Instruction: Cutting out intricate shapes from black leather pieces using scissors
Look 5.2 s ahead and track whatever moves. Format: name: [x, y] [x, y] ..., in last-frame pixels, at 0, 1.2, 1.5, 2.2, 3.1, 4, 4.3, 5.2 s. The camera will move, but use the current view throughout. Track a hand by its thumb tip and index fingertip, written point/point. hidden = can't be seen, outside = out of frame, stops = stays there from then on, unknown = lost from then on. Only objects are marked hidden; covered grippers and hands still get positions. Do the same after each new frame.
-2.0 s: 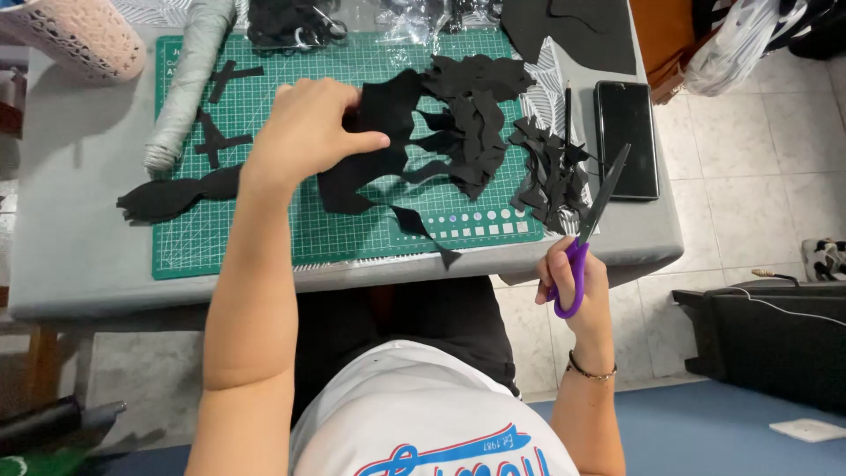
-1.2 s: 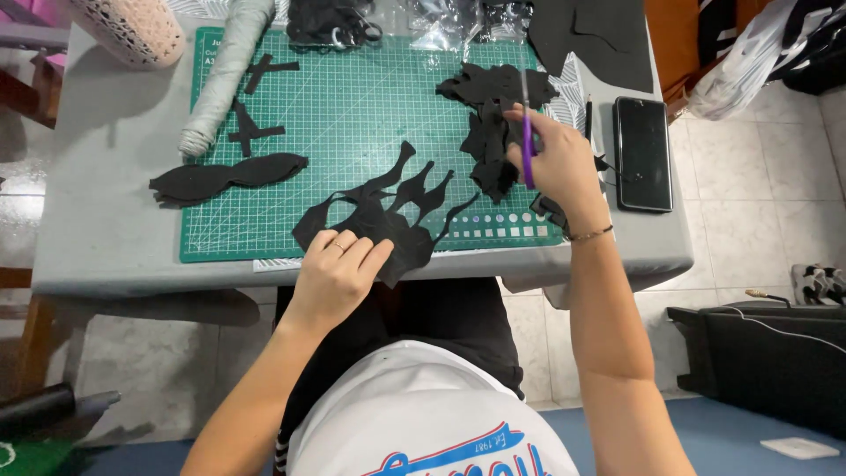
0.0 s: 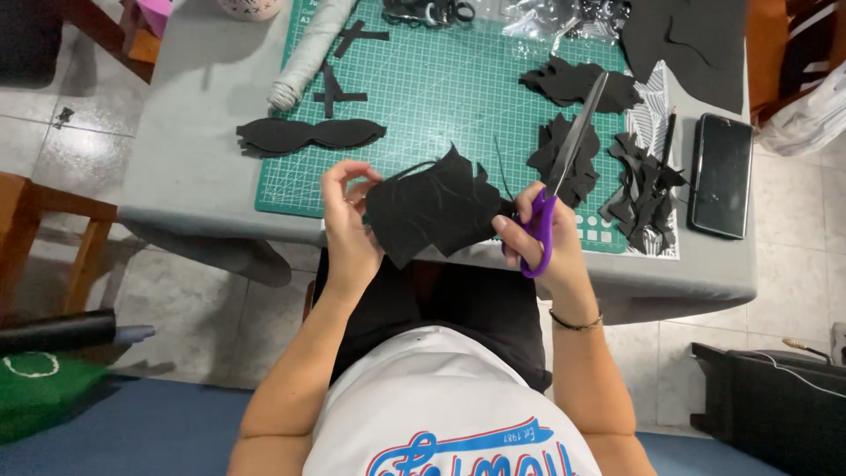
purple-handled scissors: [551, 196] [667, 137] [621, 220] [544, 271] [532, 273] [536, 283] [540, 284] [544, 291]
black leather sheet with traced outlines: [430, 208] [512, 188] [509, 159] [473, 157] [477, 165] [487, 169] [493, 177] [504, 178]
left hand: [386, 187]/[359, 167] [500, 215]/[480, 221] [526, 220]/[509, 205] [515, 214]/[487, 212] [514, 225]/[482, 223] [515, 231]/[483, 227] [521, 242]/[486, 233] [519, 242]/[493, 235]
right hand: [496, 220]/[523, 221] [597, 148]/[616, 140] [546, 231]/[575, 234] [520, 323]/[502, 289] [500, 329]/[496, 298] [506, 340]/[505, 317] [514, 349]/[508, 314] [519, 357]/[515, 322]

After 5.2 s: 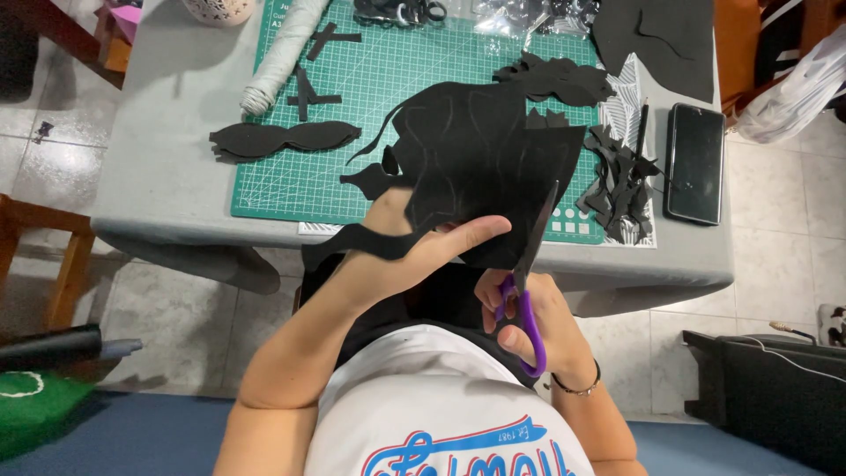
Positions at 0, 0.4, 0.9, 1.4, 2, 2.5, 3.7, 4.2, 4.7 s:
purple-handled scissors: [522, 278] [522, 275] [524, 275] [529, 278] [533, 285] [535, 297] [532, 305] [541, 305] [555, 309]
black leather sheet with traced outlines: [476, 165] [476, 161] [486, 169] [486, 169] [487, 178] [490, 187] [498, 203] [513, 204] [522, 201]
left hand: [493, 228]/[468, 224] [498, 231]/[471, 228] [494, 237]/[466, 239] [496, 241]/[468, 243] [528, 221]/[493, 202] [532, 236]/[501, 213] [525, 239]/[510, 255] [548, 234]/[522, 275] [557, 249]/[538, 218]
right hand: [499, 343]/[496, 310] [500, 337]/[499, 316] [508, 342]/[505, 314] [508, 335]/[517, 317] [497, 316]/[503, 312] [491, 316]/[499, 309] [488, 303]/[491, 295] [493, 297]/[489, 293] [499, 318]/[499, 313]

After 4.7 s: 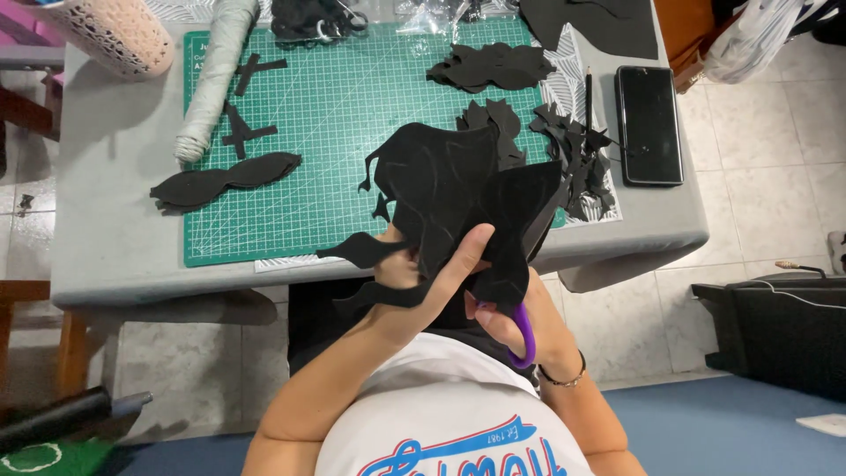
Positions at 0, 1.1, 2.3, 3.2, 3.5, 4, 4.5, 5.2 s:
purple-handled scissors: [521, 301] [514, 310] [534, 291] [588, 244] [600, 207] [635, 175] [548, 134] [513, 137]
black leather sheet with traced outlines: [460, 201] [459, 219] [465, 210] [540, 159] [557, 131] [555, 132] [451, 153] [414, 162]
left hand: [502, 245]/[480, 215] [507, 264]/[477, 221] [506, 251]/[474, 202] [563, 199]/[537, 143] [568, 160]/[554, 109] [546, 161]/[549, 109] [438, 174]/[440, 145] [322, 160]/[300, 121]
right hand: [464, 320]/[467, 313] [471, 308]/[463, 303] [492, 312]/[496, 320] [555, 274]/[559, 282] [571, 225]/[571, 244] [611, 179]/[593, 197] [501, 166]/[520, 173] [449, 174]/[492, 160]

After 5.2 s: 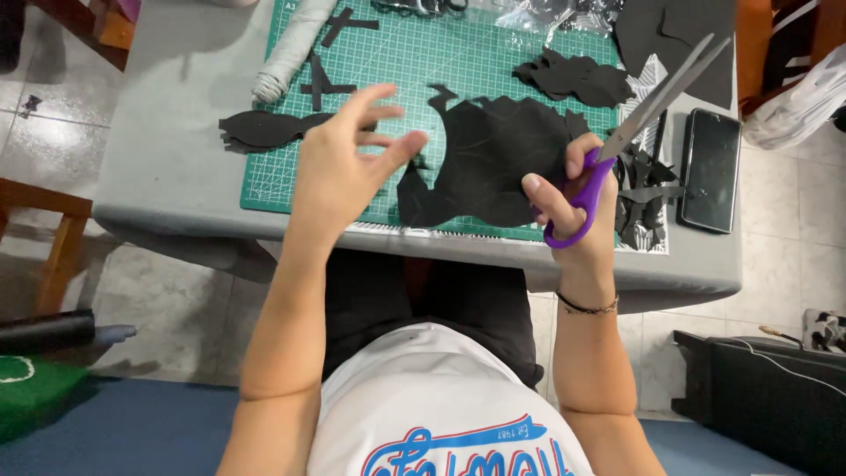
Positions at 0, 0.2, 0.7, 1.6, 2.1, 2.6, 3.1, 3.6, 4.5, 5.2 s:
purple-handled scissors: [605, 156] [611, 158] [602, 193] [527, 269] [528, 273] [531, 274] [530, 261] [530, 263] [528, 264] [513, 260]
black leather sheet with traced outlines: [496, 159] [498, 157] [481, 167] [504, 160] [508, 161] [512, 161] [528, 170] [532, 172] [531, 169] [527, 146]
left hand: [422, 136]/[396, 92] [461, 256]/[447, 264] [501, 200]/[493, 154] [520, 192]/[506, 124] [521, 195]/[509, 122] [523, 195]/[512, 123] [529, 212]/[514, 167] [529, 216]/[510, 174] [532, 218]/[492, 155] [482, 185]/[487, 185]
right hand: [531, 178]/[574, 174] [531, 168]/[572, 173] [556, 209]/[560, 203] [507, 324]/[504, 296] [503, 316]/[511, 304] [504, 316]/[517, 310] [504, 311]/[496, 300] [504, 310]/[497, 300] [496, 301]/[494, 302] [481, 305]/[479, 300]

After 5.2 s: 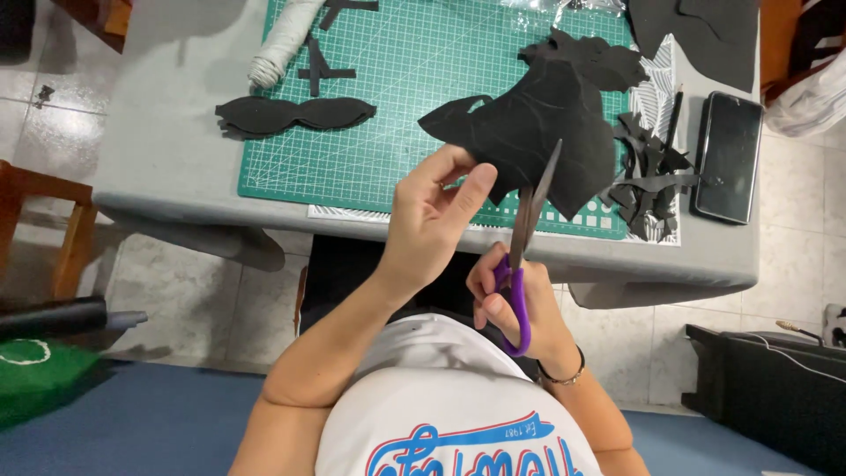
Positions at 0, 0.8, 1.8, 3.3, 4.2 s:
purple-handled scissors: [517, 251] [495, 248] [506, 258] [504, 254] [492, 238]
black leather sheet with traced outlines: [531, 132] [490, 132] [497, 136] [503, 154] [491, 165]
left hand: [485, 173]/[490, 173] [459, 168]/[466, 178] [476, 171]/[477, 184] [475, 171]/[487, 172] [471, 177]/[485, 175]
right hand: [483, 298]/[482, 293] [472, 309]/[464, 282] [486, 318]/[485, 302] [482, 316]/[488, 303] [465, 284]/[469, 287]

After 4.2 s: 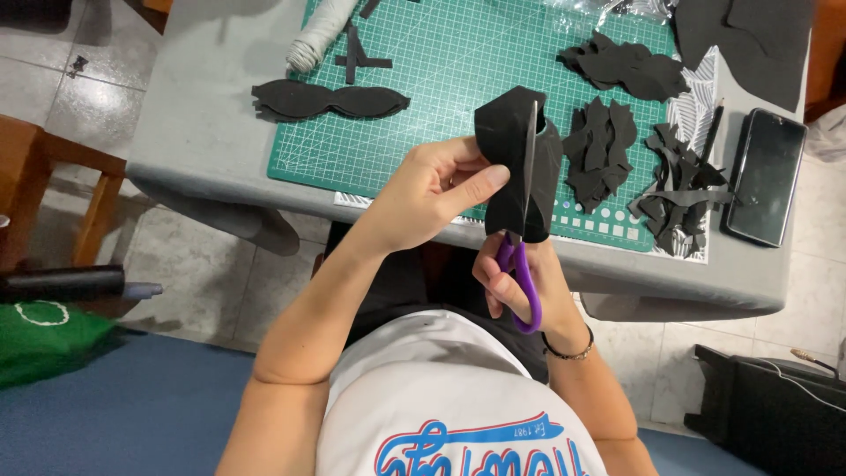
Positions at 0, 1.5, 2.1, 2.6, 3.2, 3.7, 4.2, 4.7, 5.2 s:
purple-handled scissors: [520, 235] [681, 185] [616, 267] [668, 263] [679, 271] [679, 276] [684, 281] stops
black leather sheet with traced outlines: [522, 161] [440, 119] stops
narrow black leather piece: hidden [610, 156] [667, 156] [735, 175] [756, 182] [766, 183] [766, 187] [771, 197] [768, 196]
left hand: [506, 170]/[521, 169] [598, 187]/[605, 156] [640, 189]/[664, 124] [703, 205]/[734, 141] [720, 207]/[760, 144] [721, 210]/[770, 147] [721, 212]/[775, 151] [724, 224]/[781, 162] [719, 220]/[787, 162]
right hand: [489, 279]/[490, 283] [591, 190]/[604, 200] [591, 317]/[568, 294] [636, 299]/[615, 286] [652, 308]/[624, 299] [649, 308]/[631, 308] [652, 314]/[644, 322] [675, 323]/[652, 322] [662, 324]/[656, 326]

